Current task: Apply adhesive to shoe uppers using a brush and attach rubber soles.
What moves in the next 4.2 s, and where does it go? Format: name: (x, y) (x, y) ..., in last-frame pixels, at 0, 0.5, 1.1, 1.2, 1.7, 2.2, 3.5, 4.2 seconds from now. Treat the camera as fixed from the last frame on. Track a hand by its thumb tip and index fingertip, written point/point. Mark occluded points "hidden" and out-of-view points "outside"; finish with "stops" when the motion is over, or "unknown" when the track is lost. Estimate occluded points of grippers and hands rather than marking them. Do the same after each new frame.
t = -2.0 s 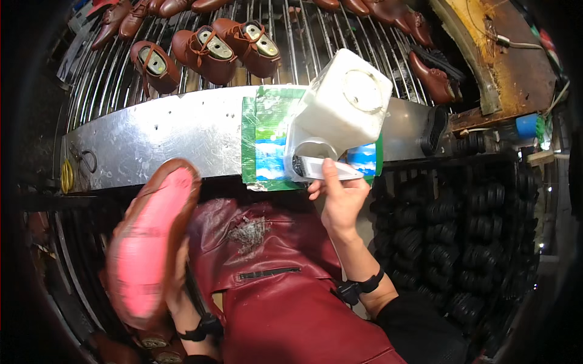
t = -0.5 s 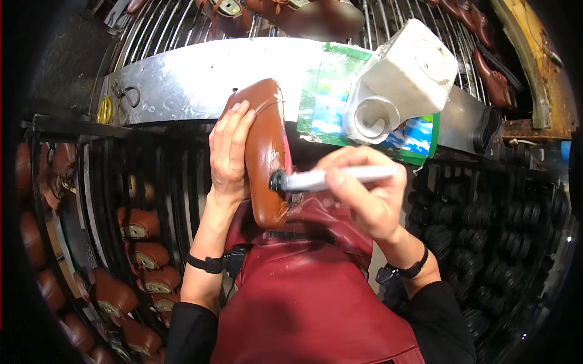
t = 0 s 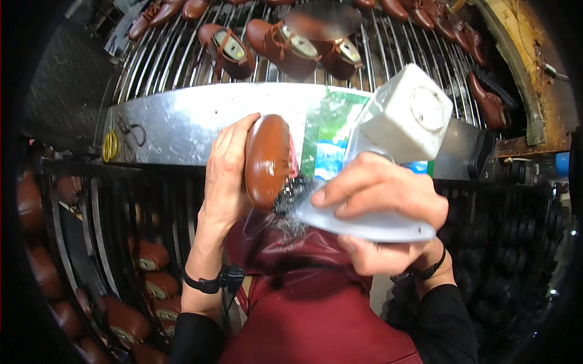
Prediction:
white-handled glue brush: (351, 218) (396, 178) (363, 179) (353, 204) (329, 255) (345, 274) (360, 162) (387, 184)
brown leather shoe: (270, 162) (237, 135) (263, 223) (264, 219) (259, 200) (248, 181) (220, 48) (219, 51)
brown leather shoe: (148, 255) (148, 255) (148, 255) (148, 255) (148, 255) (148, 255) (148, 255) (170, 249)
left hand: (270, 166)/(258, 114) (229, 168)/(218, 129) (248, 233)/(252, 199) (243, 227)/(253, 194) (233, 201)/(246, 178) (227, 191)/(246, 179) (211, 57)/(189, 63) (157, 246)/(157, 243)
right hand: (345, 230)/(344, 207) (395, 173)/(392, 169) (377, 168)/(370, 175) (361, 197)/(355, 200) (318, 267)/(321, 263) (340, 283)/(329, 270) (383, 153)/(370, 156) (402, 178)/(395, 175)

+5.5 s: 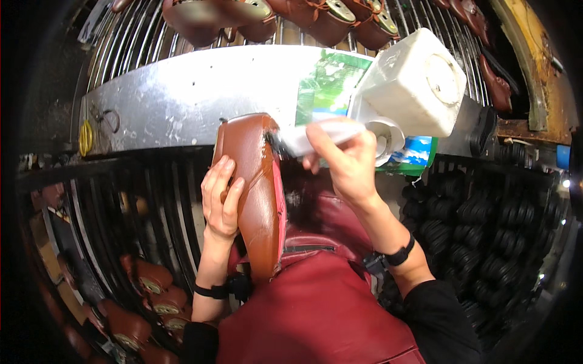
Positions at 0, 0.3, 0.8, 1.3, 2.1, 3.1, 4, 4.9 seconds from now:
white-handled glue brush: (314, 136) (311, 267) (347, 273) (384, 166) (391, 155) (346, 283) (337, 162) (351, 136)
brown leather shoe: (251, 191) (253, 189) (265, 188) (257, 117) (271, 203) (253, 185) (199, 112) (179, 20)
left hand: (239, 185)/(239, 178) (244, 182)/(239, 169) (253, 176)/(243, 148) (250, 146)/(241, 82) (246, 229)/(244, 185) (218, 176)/(233, 152) (168, 106)/(163, 89) (159, 237)/(142, 242)
right hand: (311, 130)/(308, 133) (308, 274)/(305, 264) (334, 281)/(339, 268) (377, 188)/(374, 157) (411, 145)/(396, 148) (337, 292)/(341, 279) (357, 153)/(343, 159) (385, 128)/(368, 125)

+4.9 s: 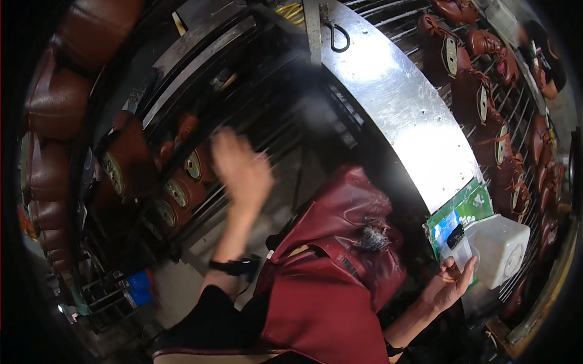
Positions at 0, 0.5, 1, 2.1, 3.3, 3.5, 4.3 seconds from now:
white-handled glue brush: (461, 248) (461, 282) (454, 270) (392, 316) (466, 278) (459, 274) (412, 306)
brown leather shoe: (193, 159) (269, 174) (388, 219) (398, 217) (439, 167) (400, 212) (398, 230)
left hand: (266, 152)/(247, 135) (255, 165)/(260, 150) (397, 213)/(414, 197) (400, 216)/(423, 204) (416, 189)/(434, 147) (390, 215)/(399, 182) (398, 222)/(409, 202)
right hand: (479, 261)/(472, 251) (467, 283)/(467, 279) (465, 275)/(457, 271) (390, 317)/(398, 310) (470, 276)/(468, 272) (463, 271)/(459, 268) (409, 308)/(413, 302)

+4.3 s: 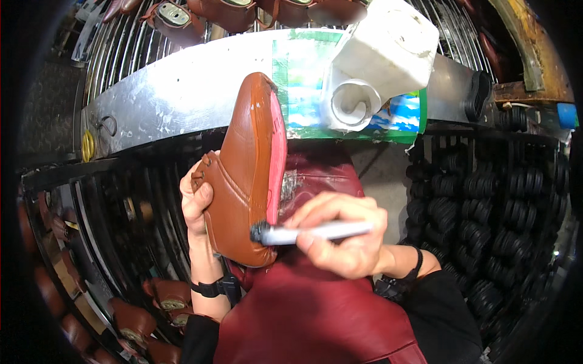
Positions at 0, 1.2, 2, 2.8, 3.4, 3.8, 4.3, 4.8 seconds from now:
white-handled glue brush: (308, 233) (290, 89) (334, 90) (382, 120) (328, 135) (268, 99) (283, 182) (303, 199)
brown leather shoe: (246, 175) (224, 140) (156, 28) stops
brown leather shoe: (169, 294) (169, 294) (169, 294) (185, 246) (228, 162) (228, 165) (226, 169) (237, 169)
left hand: (207, 187)/(221, 150) (176, 143)/(198, 119) (151, 57)/(125, 67) (168, 251)/(167, 242) (222, 166)/(204, 153) (225, 169)/(207, 154) (217, 161)/(204, 144) (226, 155)/(208, 130)
right hand: (302, 240)/(305, 228) (298, 77)/(293, 87) (361, 76)/(343, 81) (381, 114)/(382, 109) (344, 123)/(333, 128) (262, 92)/(263, 98) (283, 187)/(278, 181) (298, 198)/(299, 194)

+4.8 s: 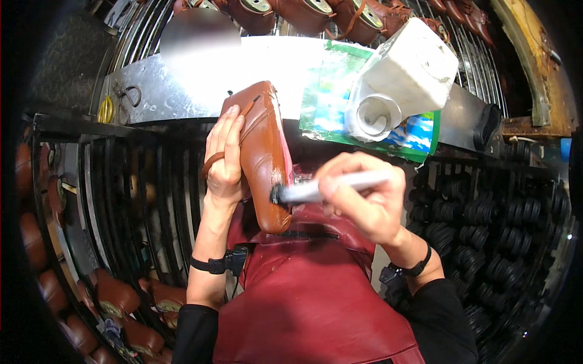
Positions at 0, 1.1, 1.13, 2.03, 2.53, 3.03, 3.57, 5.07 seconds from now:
white-handled glue brush: (328, 187) (386, 129) (385, 128) (330, 225) (349, 231) (306, 112) (348, 109) (368, 138)
brown leather shoe: (262, 155) (259, 138) (263, 144) (261, 146) (251, 149) (233, 125) (172, 31) (188, 14)
brown leather shoe: (167, 297) (167, 297) (167, 297) (167, 297) (167, 297) (167, 297) hidden (251, 152)
left hand: (250, 142)/(239, 113) (224, 169)/(219, 129) (230, 173)/(224, 135) (226, 144)/(237, 118) (213, 141)/(236, 124) (196, 120)/(214, 100) (171, 10)/(157, 13) (241, 146)/(236, 131)
right hand: (324, 184)/(323, 182) (385, 121)/(382, 122) (389, 120)/(383, 123) (322, 229)/(324, 218) (339, 243)/(335, 228) (325, 94)/(316, 101) (370, 97)/(357, 108) (386, 127)/(373, 131)

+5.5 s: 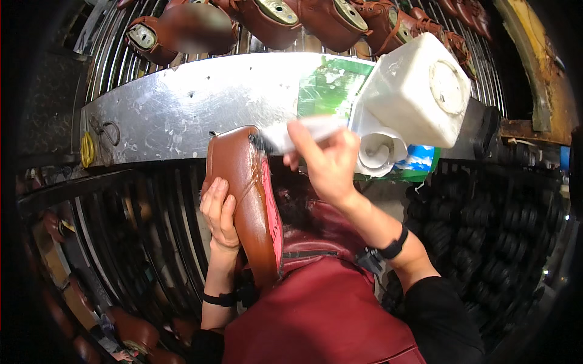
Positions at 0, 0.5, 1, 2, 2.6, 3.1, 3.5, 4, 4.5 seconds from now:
white-handled glue brush: (296, 136) (305, 292) (336, 285) (397, 165) (359, 211) (339, 273) (354, 304) (379, 224) (342, 159)
brown leather shoe: (246, 202) (244, 233) (258, 266) (243, 168) (287, 232) (272, 265) (273, 319) (281, 293) (122, 100)
left hand: (236, 201)/(230, 195) (245, 195)/(228, 182) (250, 185)/(227, 158) (210, 204)/(194, 160) (237, 237)/(243, 198) (217, 204)/(230, 175) (192, 196)/(215, 179) (274, 216)/(240, 184) (113, 102)/(114, 95)
right hand: (291, 130)/(290, 132) (319, 308)/(303, 281) (328, 289)/(330, 277) (394, 160)/(393, 157) (369, 205)/(363, 204) (333, 282)/(331, 274) (348, 308)/(343, 305) (385, 233)/(354, 217) (364, 150)/(342, 160)

